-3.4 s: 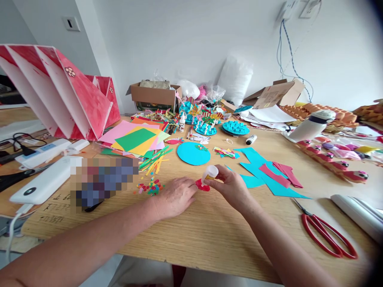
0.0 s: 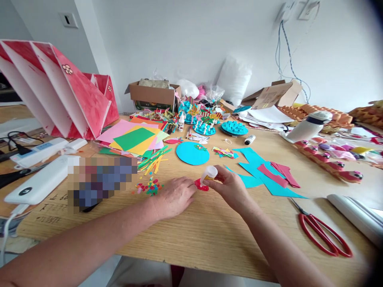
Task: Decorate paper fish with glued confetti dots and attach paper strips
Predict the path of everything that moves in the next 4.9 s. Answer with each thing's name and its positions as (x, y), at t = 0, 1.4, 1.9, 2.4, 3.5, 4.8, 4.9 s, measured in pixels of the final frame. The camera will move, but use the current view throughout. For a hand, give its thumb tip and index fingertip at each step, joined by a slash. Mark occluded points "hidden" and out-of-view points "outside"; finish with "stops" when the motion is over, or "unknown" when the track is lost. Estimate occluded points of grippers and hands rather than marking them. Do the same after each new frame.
small white glue bottle: (209, 175) (230, 174) (237, 149) (226, 142) stops
left hand: (192, 196)/(200, 191) (193, 195)/(197, 191) (195, 188)/(199, 192) (192, 180)/(200, 180) (156, 155)/(155, 155) (150, 146)/(150, 146) (150, 146)/(150, 146)
right hand: (204, 181)/(207, 178) (240, 172)/(242, 172) (242, 153)/(244, 152) (224, 142)/(227, 142) (217, 166)/(212, 167) (220, 169)/(215, 170) (220, 169)/(216, 171)

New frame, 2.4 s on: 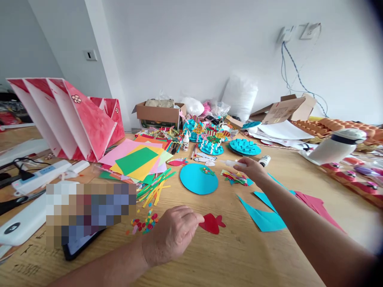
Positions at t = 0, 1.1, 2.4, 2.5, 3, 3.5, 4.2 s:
yellow paper strip: hidden hidden (158, 161) (155, 163) (153, 168) (154, 168) (156, 171)
left hand: (196, 223)/(206, 224) (157, 181)/(157, 181) (151, 172)/(151, 171) (151, 171)/(151, 170) (151, 170)/(150, 170) (153, 172)/(153, 171) (155, 167)/(152, 170)
right hand: (234, 166)/(237, 165) (228, 203)/(221, 201) (231, 204)/(226, 204) (232, 204)/(226, 204) (232, 206)/(226, 206) stops

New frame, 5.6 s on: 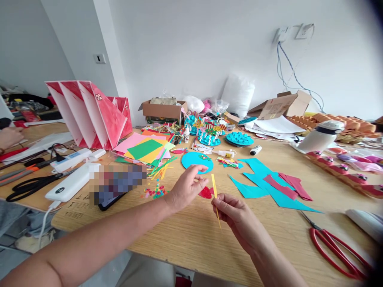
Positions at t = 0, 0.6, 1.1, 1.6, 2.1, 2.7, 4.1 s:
yellow paper strip: (215, 198) (212, 203) (215, 208) (212, 200) (207, 194) stops
left hand: (208, 180)/(209, 171) (213, 181)/(208, 182) (217, 186)/(210, 187) (211, 187)/(208, 189) (205, 186)/(206, 189) (204, 184)/(206, 188) (201, 185)/(206, 188)
right hand: (213, 198)/(218, 211) (222, 204)/(220, 214) (219, 203)/(216, 204) (217, 201)/(215, 207) (215, 201)/(212, 205) stops

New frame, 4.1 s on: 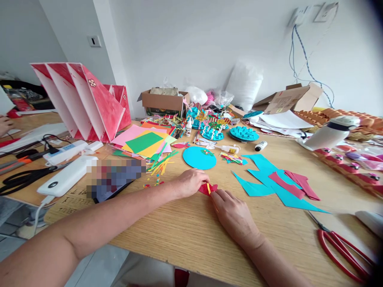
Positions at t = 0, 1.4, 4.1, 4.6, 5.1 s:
yellow paper strip: (209, 190) (210, 200) stops
blue craft tweezers: hidden hidden (185, 135) (193, 158) (209, 172)
left hand: (204, 181)/(209, 185) (207, 211)/(211, 213) (208, 208)/(211, 210) (198, 159)/(201, 165) (215, 180)/(213, 185)
right hand: (218, 199)/(214, 203) (223, 183)/(216, 185) (184, 138)/(185, 140) (201, 182)/(204, 184) (209, 175)/(209, 178)

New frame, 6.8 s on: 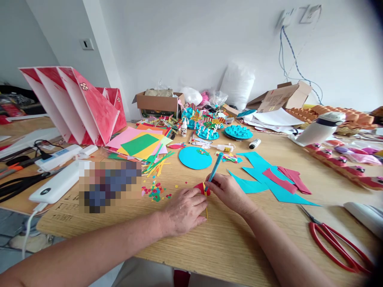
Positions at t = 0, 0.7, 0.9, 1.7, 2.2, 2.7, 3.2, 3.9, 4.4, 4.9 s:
blue craft tweezers: (215, 168) (213, 169) (213, 168) (215, 165) (212, 166) (213, 168) (224, 162) (225, 169) (219, 169) (217, 170)
left hand: (207, 221)/(208, 208) (207, 222)/(207, 209) (206, 222)/(207, 209) (205, 221)/(207, 208) (206, 221)/(207, 208) (206, 222)/(208, 209) (193, 176)/(204, 178) (202, 177)/(208, 179) (204, 178)/(207, 178) (205, 179)/(208, 179)
right hand: (207, 182)/(207, 186) (206, 181)/(206, 185) (207, 179)/(207, 183) (206, 176)/(207, 180) (205, 176)/(208, 181) (206, 178)/(209, 184) (213, 175)/(214, 181) (212, 179)/(212, 183) (208, 179)/(207, 182) (207, 182)/(206, 187)

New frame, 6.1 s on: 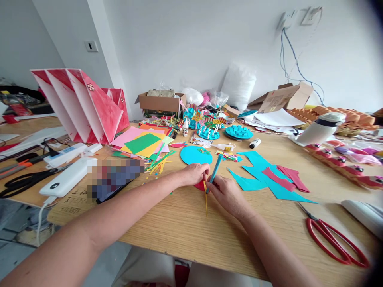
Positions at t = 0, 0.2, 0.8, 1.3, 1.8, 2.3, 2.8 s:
blue craft tweezers: (215, 169) (217, 170) (228, 167) (218, 166) (217, 170) (214, 165) (222, 155)
left hand: (202, 175)/(207, 178) (202, 175)/(207, 177) (197, 172)/(205, 174) (203, 210)/(208, 210) stops
right hand: (208, 182)/(209, 189) (208, 182)/(209, 187) (215, 175)/(215, 178) (209, 177)/(210, 182) (208, 180)/(208, 185) (207, 177)/(207, 181) (210, 164)/(211, 169)

